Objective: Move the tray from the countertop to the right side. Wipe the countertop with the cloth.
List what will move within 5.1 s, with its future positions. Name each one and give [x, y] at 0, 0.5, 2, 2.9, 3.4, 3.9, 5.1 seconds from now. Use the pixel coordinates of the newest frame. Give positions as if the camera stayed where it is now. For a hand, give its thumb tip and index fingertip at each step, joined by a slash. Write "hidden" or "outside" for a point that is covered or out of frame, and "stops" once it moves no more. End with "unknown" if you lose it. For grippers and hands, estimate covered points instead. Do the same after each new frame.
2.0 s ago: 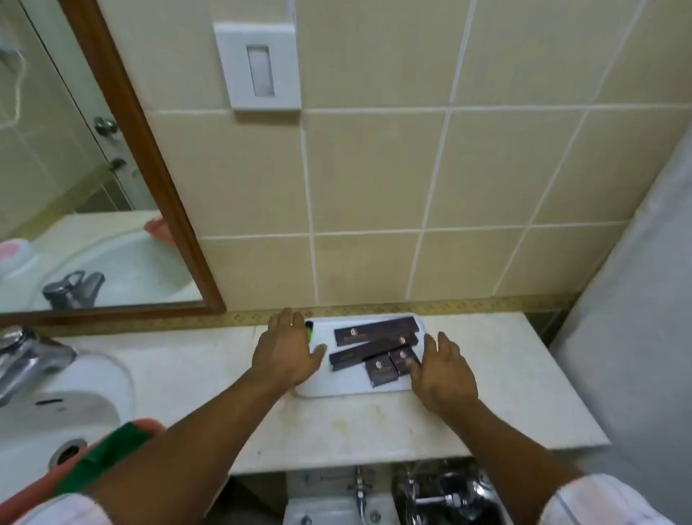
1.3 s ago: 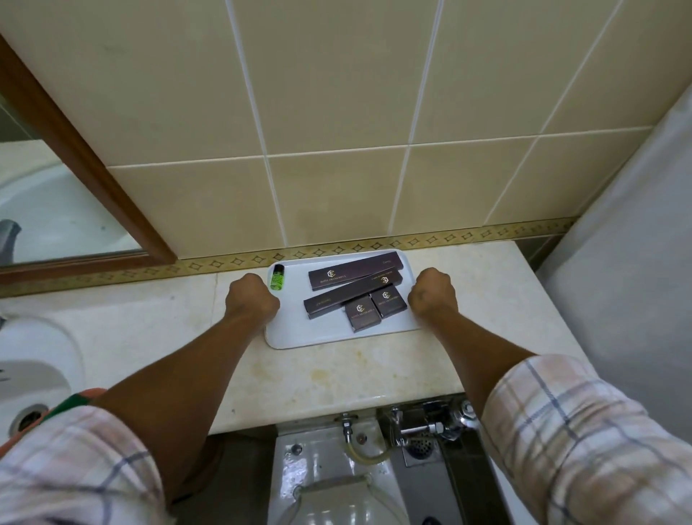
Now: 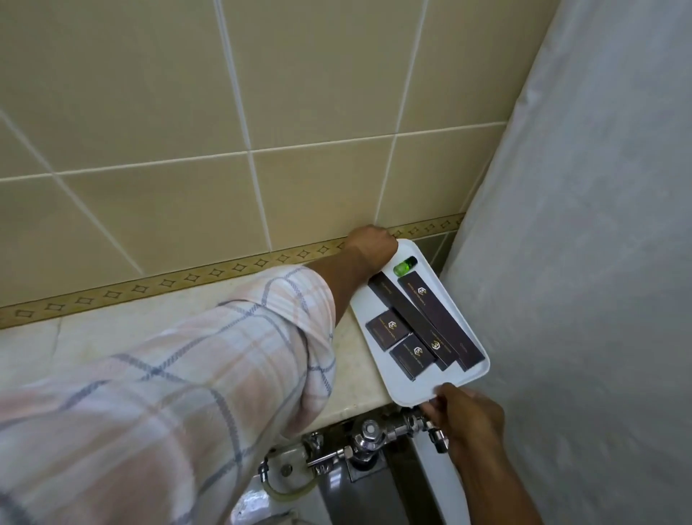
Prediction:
white tray with toiletries: [417, 323] [414, 324] [364, 331] stops
green cloth: hidden hidden outside [110, 372] [113, 359] [206, 348] [249, 407]
left hand: [372, 248]/[375, 250] [342, 264]/[354, 250] outside [14, 385]/[16, 353] [14, 383]/[13, 351] [37, 371]/[27, 336] [111, 354]/[115, 323]
right hand: [432, 395]/[438, 394] [444, 372]/[470, 383] outside [37, 370]/[54, 334] [45, 357]/[76, 318] [162, 339]/[184, 303] [201, 399]/[223, 356]

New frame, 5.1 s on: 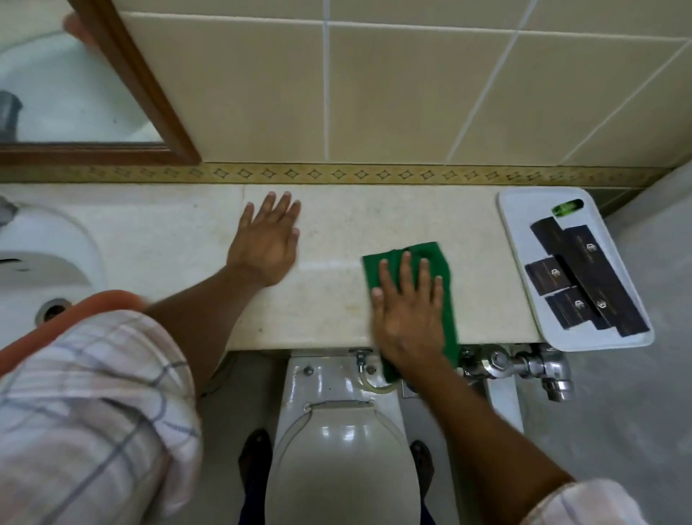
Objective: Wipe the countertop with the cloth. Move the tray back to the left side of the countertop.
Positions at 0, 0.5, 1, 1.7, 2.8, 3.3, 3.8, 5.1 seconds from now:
white tray with toiletries: [573, 268] [573, 268] [573, 268] [573, 268] [573, 268] [590, 268] [584, 270] [397, 229]
green cloth: [411, 306] [348, 240] [461, 278] [452, 300] [232, 247] [228, 237] stops
left hand: [294, 228]/[294, 202] [293, 226]/[293, 200] [295, 228]/[295, 202] [295, 228]/[295, 201] [233, 217]/[219, 204] [438, 176]/[428, 174] [523, 181]/[518, 180] [306, 251]/[300, 246]
right hand: [377, 287]/[392, 256] [320, 217]/[331, 194] [430, 258]/[441, 228] [423, 275]/[435, 248] [249, 267]/[251, 270] [577, 311]/[589, 321] [612, 341]/[612, 349] [485, 222]/[491, 219]

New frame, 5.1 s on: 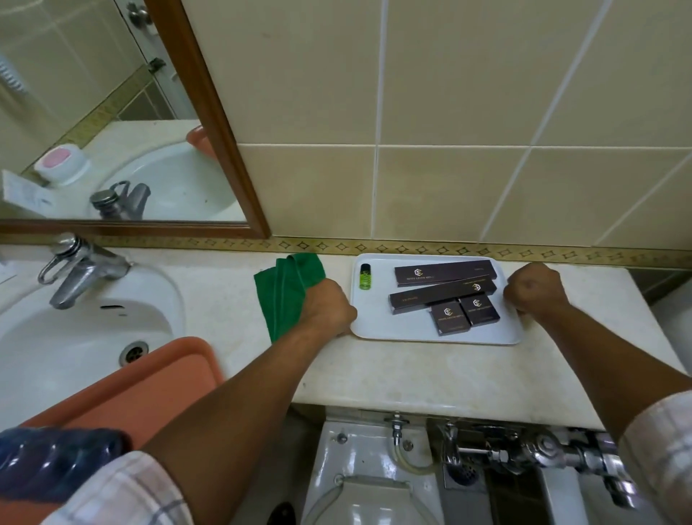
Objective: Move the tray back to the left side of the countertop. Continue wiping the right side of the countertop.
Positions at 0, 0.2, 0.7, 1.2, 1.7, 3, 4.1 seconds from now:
white tray with toiletries: [434, 299] [421, 294] stops
green cloth: [288, 294] [288, 294] [292, 299] [495, 344] [605, 366] [638, 377] [658, 366]
left hand: [350, 314]/[344, 308] [336, 291]/[334, 298] [301, 282]/[284, 281] [480, 315]/[475, 305] [534, 370]/[547, 357] [506, 392]/[529, 383] [649, 329]/[624, 303]
right hand: [518, 296]/[523, 295] [506, 290]/[512, 285] [286, 346]/[289, 337] [520, 431]/[496, 376] [641, 397]/[629, 364] [619, 365]/[616, 339] [658, 401]/[663, 421]

